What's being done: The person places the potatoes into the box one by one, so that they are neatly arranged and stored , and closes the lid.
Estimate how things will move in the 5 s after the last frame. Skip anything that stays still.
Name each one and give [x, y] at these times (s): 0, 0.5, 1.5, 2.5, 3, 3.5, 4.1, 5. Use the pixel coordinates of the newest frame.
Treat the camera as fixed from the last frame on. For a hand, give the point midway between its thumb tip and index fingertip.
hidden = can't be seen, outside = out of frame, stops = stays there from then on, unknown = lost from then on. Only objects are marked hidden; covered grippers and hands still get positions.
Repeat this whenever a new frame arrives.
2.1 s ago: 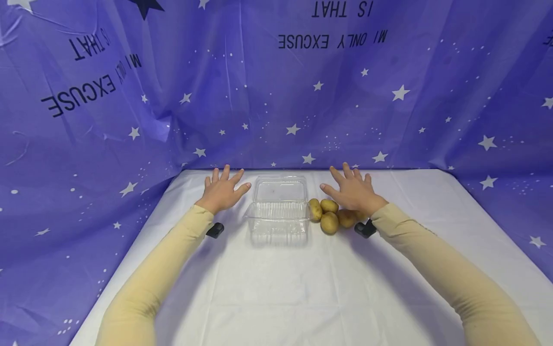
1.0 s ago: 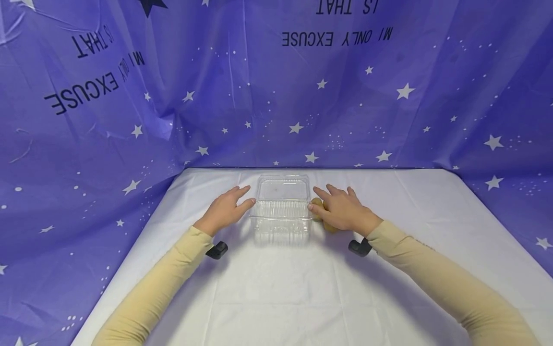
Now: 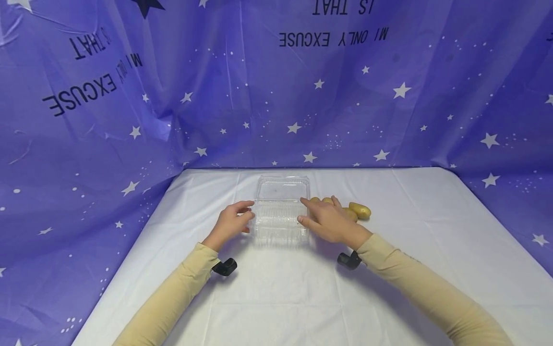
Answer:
right hand: [298, 208] [301, 213] [303, 218] [319, 209] [350, 196] [359, 206] [358, 209] [357, 210]

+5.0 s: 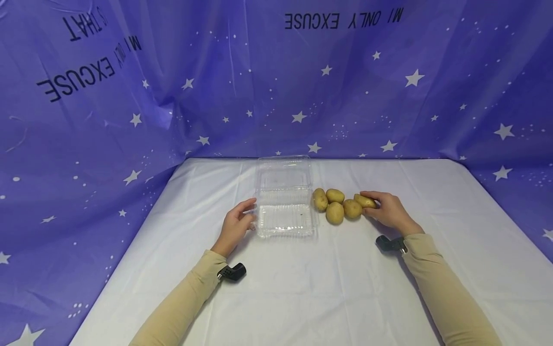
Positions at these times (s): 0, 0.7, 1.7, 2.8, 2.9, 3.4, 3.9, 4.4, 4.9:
elongated yellow potato: [365, 201] [366, 198] [356, 194] [314, 188] [308, 188] [288, 192] [272, 200] [270, 207] [269, 210]
right hand: [362, 203] [364, 198] [354, 194] [311, 189] [306, 190] [284, 193] [268, 201] [265, 208] [265, 211]

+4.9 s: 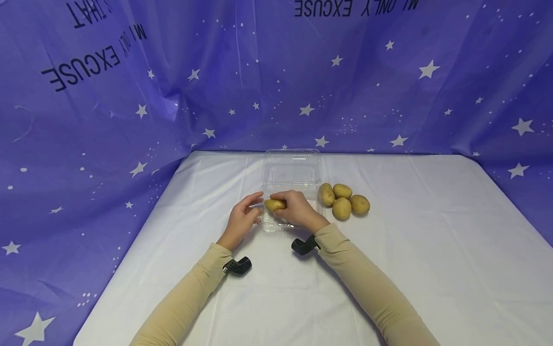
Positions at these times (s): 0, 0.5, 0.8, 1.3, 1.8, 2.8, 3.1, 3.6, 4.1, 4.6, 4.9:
right hand: [271, 206] [272, 207] [273, 205] [275, 201] [299, 186] [370, 185] [371, 188] [368, 192] [359, 199] [356, 202] [356, 203]

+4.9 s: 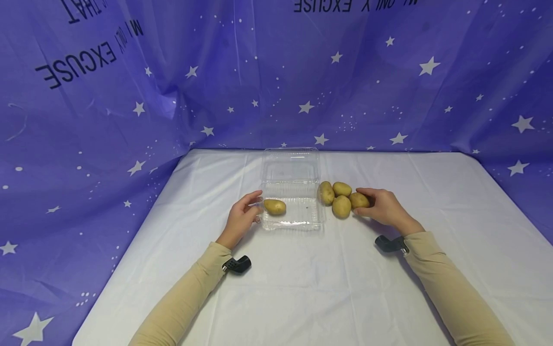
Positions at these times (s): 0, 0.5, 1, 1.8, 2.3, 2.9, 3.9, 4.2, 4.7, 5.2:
round brownish potato: [359, 202] [360, 202] [362, 198] [356, 192] [334, 187] [310, 189] [283, 206] [281, 208] [276, 211] [276, 212]
right hand: [356, 201] [357, 200] [359, 197] [353, 190] [331, 186] [306, 189] [277, 206] [275, 208] [271, 210] [271, 210]

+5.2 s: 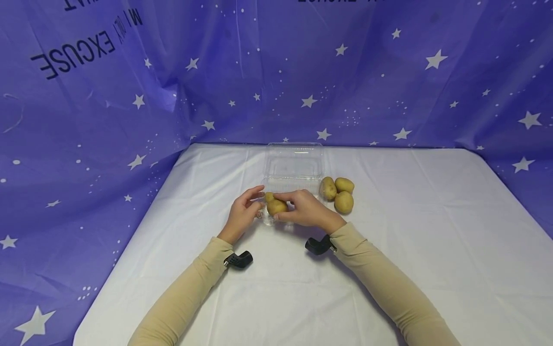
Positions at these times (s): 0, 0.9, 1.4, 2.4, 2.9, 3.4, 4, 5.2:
right hand: [272, 207] [278, 199] [322, 178] [350, 176] [347, 179] [346, 181] stops

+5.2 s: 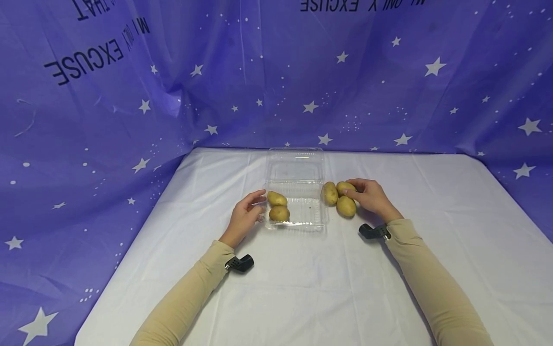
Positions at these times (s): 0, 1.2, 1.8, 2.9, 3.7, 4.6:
oval yellow potato: [346, 188] [348, 183] [337, 182] [298, 186] [295, 192] [294, 199]
right hand: [345, 187] [345, 181] [335, 181] [295, 185] [292, 192] [290, 198]

